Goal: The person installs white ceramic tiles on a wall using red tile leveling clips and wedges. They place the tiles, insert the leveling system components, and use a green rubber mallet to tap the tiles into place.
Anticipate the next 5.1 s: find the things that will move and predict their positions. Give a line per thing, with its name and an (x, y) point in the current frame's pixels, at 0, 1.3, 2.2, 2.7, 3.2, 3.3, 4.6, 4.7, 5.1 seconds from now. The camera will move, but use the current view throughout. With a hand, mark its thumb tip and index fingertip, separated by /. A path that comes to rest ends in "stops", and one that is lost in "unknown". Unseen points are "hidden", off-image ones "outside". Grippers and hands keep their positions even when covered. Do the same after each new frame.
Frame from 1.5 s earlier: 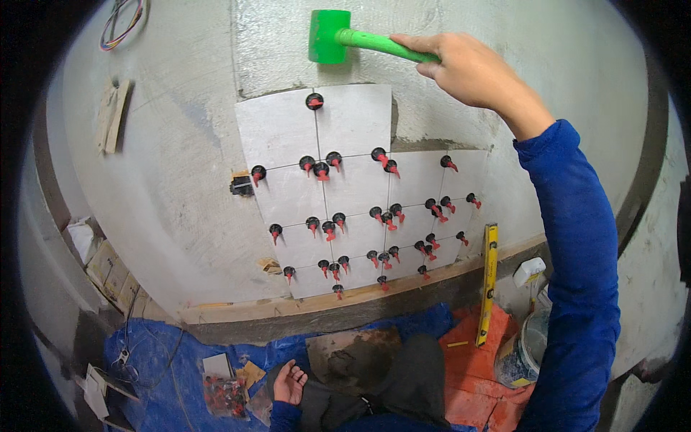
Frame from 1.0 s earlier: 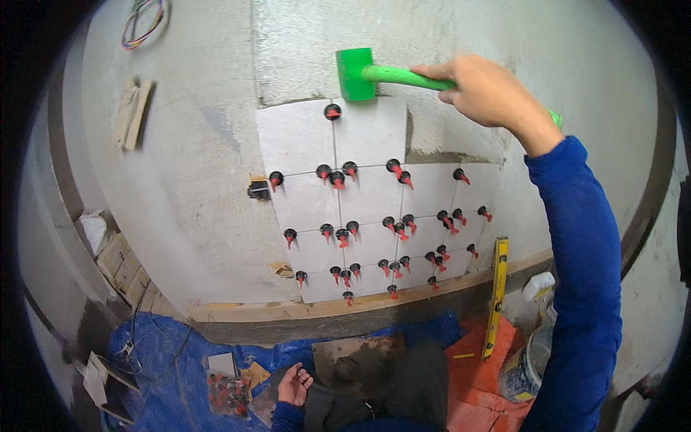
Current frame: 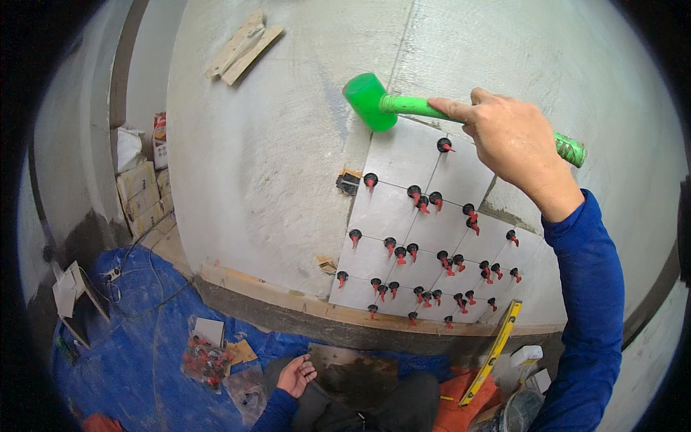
green rubber mallet: (416, 106) (377, 273) (325, 251) (312, 254) (300, 298) (304, 320) (322, 351) (330, 349) (336, 346)
left hand: (298, 358)/(306, 357) (291, 359)/(300, 359) (278, 357)/(288, 357) (279, 357)/(290, 356) (279, 357)/(290, 356) (278, 357)/(289, 356) (293, 359)/(303, 358) (297, 359)/(307, 358) (304, 358)/(313, 359)
right hand: (473, 121)/(439, 99) (380, 315)/(394, 284) (314, 283)/(327, 266) (310, 288)/(323, 270) (303, 333)/(311, 312) (310, 352)/(316, 332) (332, 383)/(334, 369) (339, 382)/(341, 372) (341, 377)/(344, 366)

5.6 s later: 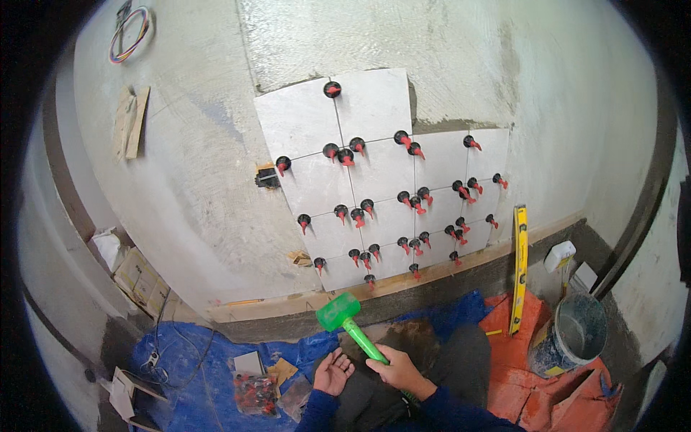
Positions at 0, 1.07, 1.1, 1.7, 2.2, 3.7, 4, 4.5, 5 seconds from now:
green rubber mallet: (354, 332) (319, 265) (318, 256) (313, 163) (315, 167) (334, 164) (343, 161) (463, 242) (520, 316)
left hand: (329, 355)/(339, 352) (316, 343)/(322, 342) (311, 336)/(316, 336) (270, 136)/(247, 135) (270, 138)/(247, 136) (283, 126)/(268, 111) (289, 125)/(270, 113) (339, 124)/(303, 105) (336, 117)/(300, 98)
right hand: (368, 362)/(370, 349) (341, 309)/(336, 286) (340, 301)/(334, 277) (329, 198)/(333, 166) (334, 203)/(337, 175) (354, 206)/(356, 176) (360, 203)/(361, 173) (467, 279)/(469, 253) (515, 338)/(522, 324)

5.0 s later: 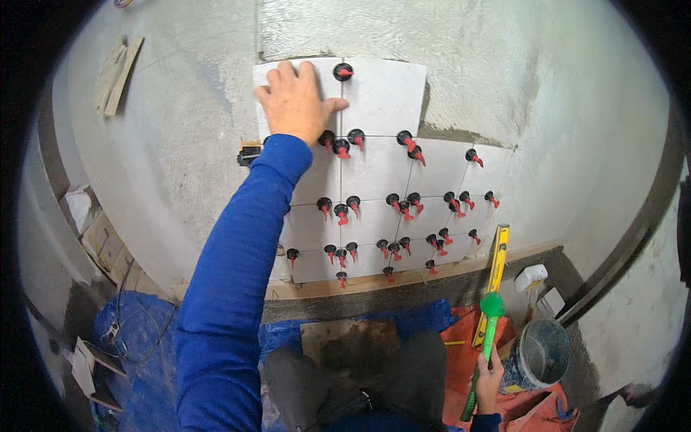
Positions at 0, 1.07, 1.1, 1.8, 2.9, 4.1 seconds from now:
green rubber mallet: (489, 335) (510, 353) (513, 355) (472, 416) hidden hidden
left hand: (339, 102)/(304, 75) (301, 103)/(274, 86) (298, 100)/(274, 85) (252, 264)/(245, 255) (391, 135)/(387, 141) (393, 122)/(366, 122)
right hand: (482, 355)/(490, 342) (499, 370)/(504, 366) (504, 371)/(509, 367) (451, 420)/(458, 422) (401, 155)/(410, 157) (409, 147)/(416, 144)

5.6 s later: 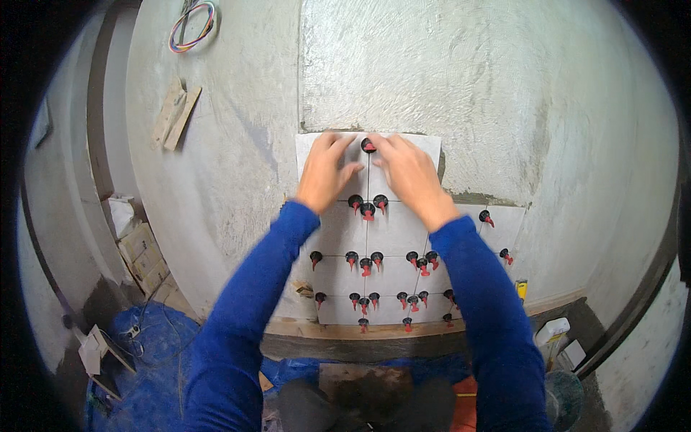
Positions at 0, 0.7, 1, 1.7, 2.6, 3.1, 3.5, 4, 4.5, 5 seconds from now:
left hand: (357, 164)/(352, 142) (374, 215)/(368, 203) (382, 204)/(370, 203) (375, 203)/(364, 205) (378, 203)/(367, 204) (382, 202)/(371, 204) (329, 296)/(328, 305) (301, 390)/(308, 392) (301, 391)/(309, 391) (311, 387)/(317, 388)
right hand: (378, 157)/(379, 150) (387, 214)/(389, 203) (384, 212)/(384, 197) (376, 209)/(379, 199) (377, 207)/(380, 202) (376, 208)/(380, 203) (393, 244)/(400, 233) (365, 343)/(368, 339) (359, 398)/(365, 396) (363, 397)/(367, 396)

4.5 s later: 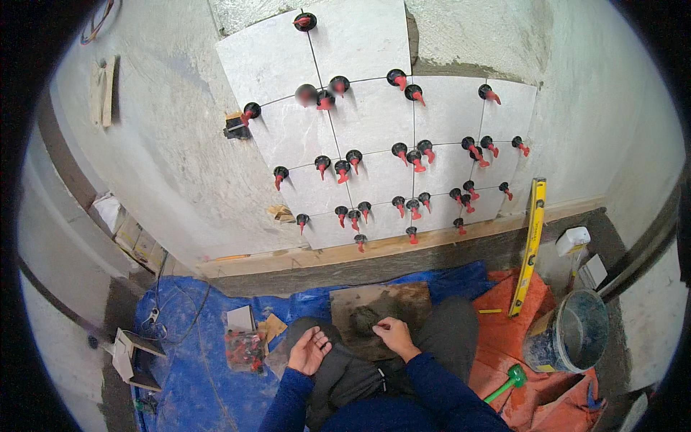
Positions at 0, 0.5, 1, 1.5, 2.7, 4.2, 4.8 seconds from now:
left hand: (308, 331)/(317, 330) (318, 324)/(326, 323) (334, 323)/(338, 324) (337, 320)/(341, 327) (343, 333)/(346, 337) (352, 341)/(356, 342) (345, 344)/(349, 347)
right hand: (373, 327)/(379, 324) (378, 324)/(382, 323) (381, 324)/(385, 322) (386, 327)/(391, 324) (387, 337)/(392, 332) (389, 346)/(394, 340) (380, 347)/(385, 341)

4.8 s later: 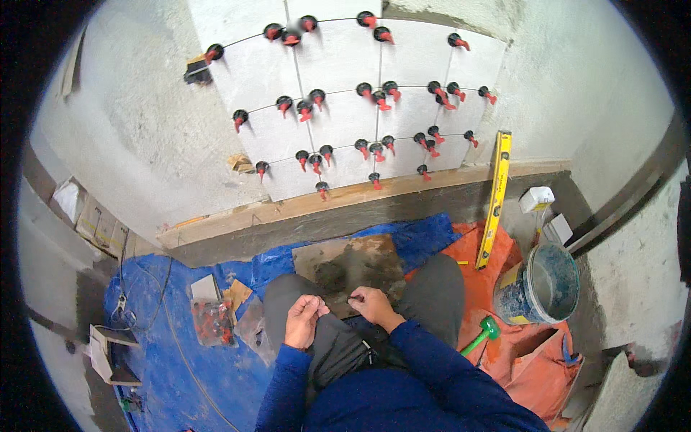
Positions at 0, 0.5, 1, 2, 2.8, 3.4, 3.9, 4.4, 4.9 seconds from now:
green rubber mallet: (479, 338) (479, 338) (479, 338) (458, 238) (354, 161) (367, 150) (368, 149) (359, 165) (366, 145)
left hand: (314, 300)/(318, 303) (306, 301)/(309, 302) (317, 297)/(318, 300) (355, 166)/(327, 132) (359, 175)/(339, 134) (361, 177)/(341, 133) (339, 173)/(320, 142) (295, 239)/(289, 228) (306, 278)/(306, 274)
right hand: (350, 302)/(354, 296) (422, 268)/(423, 260) (468, 338)/(470, 337) (463, 273)/(470, 260) (391, 196)/(397, 176) (394, 191)/(402, 171) (395, 191)/(400, 179) (395, 199)/(400, 179) (396, 187)/(403, 171)

